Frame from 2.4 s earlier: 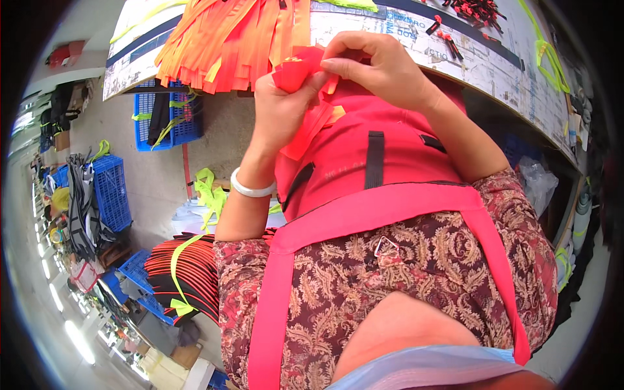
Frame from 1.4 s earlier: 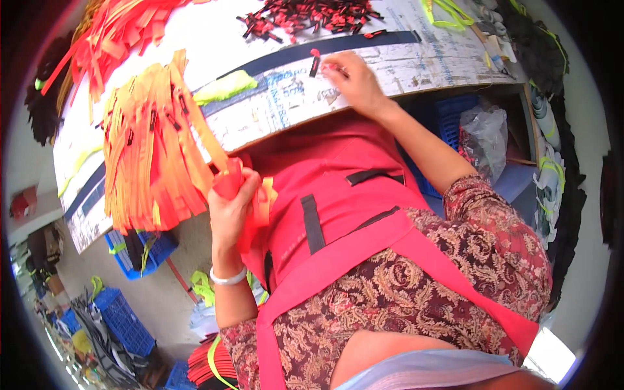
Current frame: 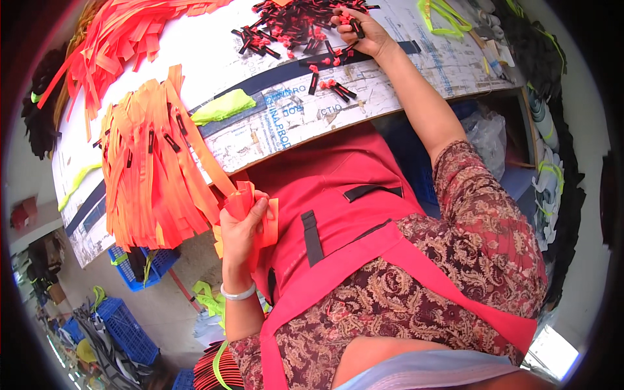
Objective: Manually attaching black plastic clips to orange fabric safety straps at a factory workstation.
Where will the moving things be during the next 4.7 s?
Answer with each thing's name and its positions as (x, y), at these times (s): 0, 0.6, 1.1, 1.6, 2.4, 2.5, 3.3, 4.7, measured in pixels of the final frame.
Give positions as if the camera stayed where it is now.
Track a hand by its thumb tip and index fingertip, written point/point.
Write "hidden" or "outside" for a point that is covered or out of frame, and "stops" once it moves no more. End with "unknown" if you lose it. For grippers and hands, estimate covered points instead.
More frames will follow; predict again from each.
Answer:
bundle of orange fabric straps: (250, 213) (237, 209) (230, 203) (225, 218) (228, 212) (228, 212) (235, 214) (224, 223)
handful of black clips: (353, 25) (305, 92) (270, 170) hidden hidden hidden (334, 69) (289, 185)
black clip with red slider: hidden hidden (247, 178) (230, 182) (232, 175) (233, 174) (233, 183) (234, 188)
left hand: (264, 198)/(266, 197) (243, 189)/(246, 185) (231, 178)/(233, 177) (211, 194)/(212, 189) (215, 186)/(215, 181) (215, 186)/(215, 180) (215, 191)/(216, 187) (218, 203)/(218, 198)
right hand: (346, 7)/(335, 12) (284, 68)/(279, 94) (247, 153)/(246, 174) (271, 163)/(273, 160) (257, 152)/(247, 143) (258, 152)/(247, 143) (320, 76)/(334, 70) (253, 174)/(248, 184)

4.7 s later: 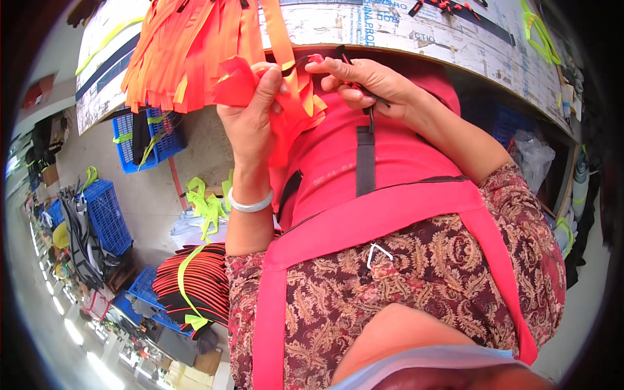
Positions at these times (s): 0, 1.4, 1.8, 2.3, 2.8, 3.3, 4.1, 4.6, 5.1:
bundle of orange fabric straps: (268, 99) (284, 92) (288, 88) (277, 97) (263, 103) (263, 100) (264, 99) (278, 95) (282, 94)
handful of black clips: (363, 92) (353, 78) (350, 74) (367, 85) (352, 79) (353, 81) (351, 77) (342, 77) (343, 82)
black clip with red slider: (298, 65) hidden hidden (321, 95) (303, 112) (307, 111) (306, 116) (319, 108) (320, 114)
orange fabric strap: hidden hidden hidden (302, 71) (307, 83) (312, 90) (315, 96) (298, 81) (303, 79)
left hand: (273, 71)/(275, 67) (308, 79)/(314, 71) (310, 77)/(316, 74) (296, 77)/(299, 69) (282, 83)/(292, 80) (285, 85)/(295, 80) (290, 89)/(297, 86) (304, 90)/(301, 82) (311, 90)/(312, 76)
right hand: (328, 60)/(311, 72) (312, 67)/(314, 66) (314, 57)/(316, 69) (319, 69)/(315, 72) (310, 83)/(309, 80) (311, 84)/(312, 84) (309, 86)/(315, 84) (310, 86)/(306, 76) (315, 87)/(312, 76)

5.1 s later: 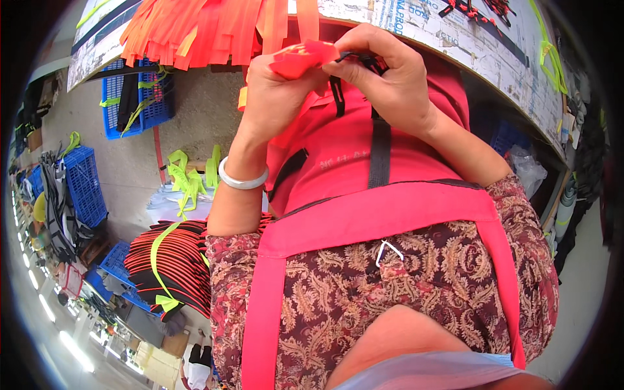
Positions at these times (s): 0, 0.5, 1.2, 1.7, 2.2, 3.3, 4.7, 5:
bundle of orange fabric straps: (296, 66) (296, 58) (280, 68) (251, 82) (275, 73) (284, 86) (293, 77) (288, 79)
handful of black clips: (369, 64) (366, 56) (332, 78) outside hidden (350, 13) (341, 56) (380, 64)
black clip with red slider: (336, 94) (334, 84) outside outside outside hidden hidden hidden
orange fabric strap: (326, 53) (323, 43) (321, 63) outside (299, 25) stops
orange fabric strap: hidden hidden hidden hidden hidden hidden (311, 70) (335, 48)
left hand: (328, 67)/(332, 53) (324, 61)/(327, 51) (317, 51)/(315, 49) (251, 41)/(252, 33) (292, 46)/(294, 45) (291, 56)/(301, 59) (310, 52)/(313, 49) (301, 52)/(306, 50)
right hand: (336, 64)/(336, 51) (331, 59)/(333, 47) (318, 86)/(310, 75) outside (279, 22)/(276, 20) (315, 13)/(295, 9) (320, 66)/(316, 53) (337, 46)/(321, 39)

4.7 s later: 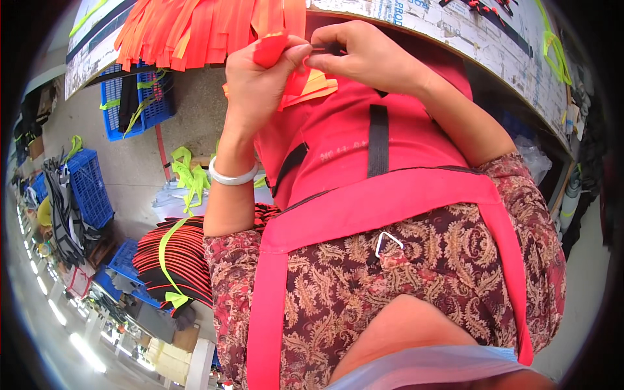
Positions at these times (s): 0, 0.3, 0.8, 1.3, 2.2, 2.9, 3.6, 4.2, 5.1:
bundle of orange fabric straps: (289, 72) (283, 74) (284, 70) (286, 69) (289, 71) (288, 72) (285, 71) (281, 70) (260, 76)
handful of black clips: (335, 49) (375, 56) (375, 46) (376, 58) (367, 72) (366, 70) (363, 69) (358, 70) (360, 56)
black clip with red slider: hidden hidden (354, 39) (342, 61) (343, 71) (342, 67) (343, 62) (336, 66) (305, 87)
orange fabric strap: (306, 64) (329, 41) (325, 50) (316, 47) (314, 61) (310, 56) (310, 61) (306, 61) (300, 57)
left hand: (304, 46)/(307, 43) (295, 47)/(300, 45) (294, 45)/(297, 32) (311, 48)/(318, 41) (312, 56)/(316, 51) (309, 58)/(312, 49) (306, 55)/(309, 46) (307, 57)/(310, 48) (284, 59)/(293, 53)
right hand: (315, 60)/(311, 47) (331, 40)/(314, 33) (341, 4)/(317, 4) (336, 27)/(324, 31) (321, 41)/(314, 44) (323, 43)/(319, 44) (322, 42)/(317, 48) (311, 44)/(313, 48) (312, 52)/(304, 50)

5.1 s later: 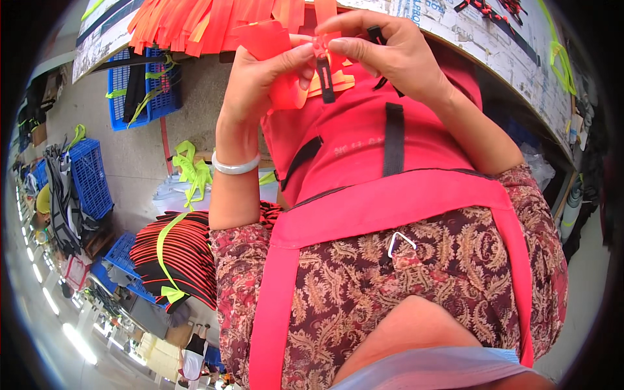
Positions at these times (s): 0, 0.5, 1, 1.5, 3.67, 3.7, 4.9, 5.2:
bundle of orange fabric straps: (281, 62) (281, 62) (281, 65) (287, 63) (294, 54) (292, 54) (267, 67) (260, 58)
handful of black clips: (380, 51) (379, 58) (382, 59) (367, 42) (358, 37) (359, 37) outside outside
black clip with red slider: (325, 76) (315, 76) (323, 89) (326, 83) (327, 78) (329, 77) outside outside
orange fabric strap: (322, 47) (321, 49) (330, 62) (315, 52) (315, 43) (317, 43) outside outside
left hand: (307, 47)/(315, 43) (304, 42)/(309, 37) (309, 55)/(314, 50) (319, 62)/(320, 54) (315, 49)/(318, 46) (314, 49)/(316, 46) (235, 26)/(243, 22) (244, 8)/(251, 7)
right hand: (334, 43)/(326, 41) (332, 44)/(331, 46) (332, 61)/(338, 62) (331, 47)/(328, 43) (323, 48)/(323, 38) (324, 46)/(323, 37) outside (287, 80)/(286, 62)

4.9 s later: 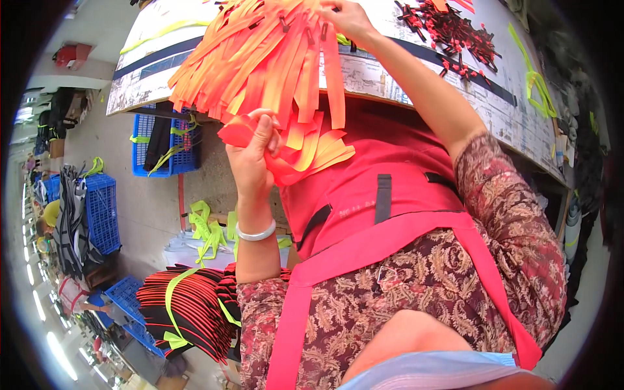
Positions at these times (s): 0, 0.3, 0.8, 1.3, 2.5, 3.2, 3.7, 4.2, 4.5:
bundle of orange fabric straps: (285, 151) (278, 143) (295, 140) (270, 158) (307, 151) (319, 147) (304, 157) stops
handful of black clips: (334, 8) (338, 32) (344, 94) (354, 87) (354, 162) (363, 145) (369, 134) (364, 133) (362, 142)
black clip with red slider: (324, 31) (307, 40) hidden hidden hidden hidden hidden hidden hidden
black clip with red slider: hidden hidden hidden hidden hidden hidden (320, 138) (339, 120) (341, 149)
orange fabric strap: (333, 68) (323, 100) stops
left hand: (261, 116)/(266, 112) (267, 101)/(272, 99) (301, 121)/(310, 123) (244, 116)/(259, 112) (312, 138)/(311, 137) (344, 146)/(342, 144) (324, 151)/(322, 151) (316, 142)/(318, 129) (317, 144)/(318, 137)
right hand: (317, 16)/(318, 16) (299, 161)/(297, 145) (324, 108)/(312, 94) (329, 97)/(329, 99) (315, 140)/(318, 143) (315, 100)/(314, 106) (335, 89)/(333, 99) (341, 96)/(333, 108) (333, 135)/(325, 136)

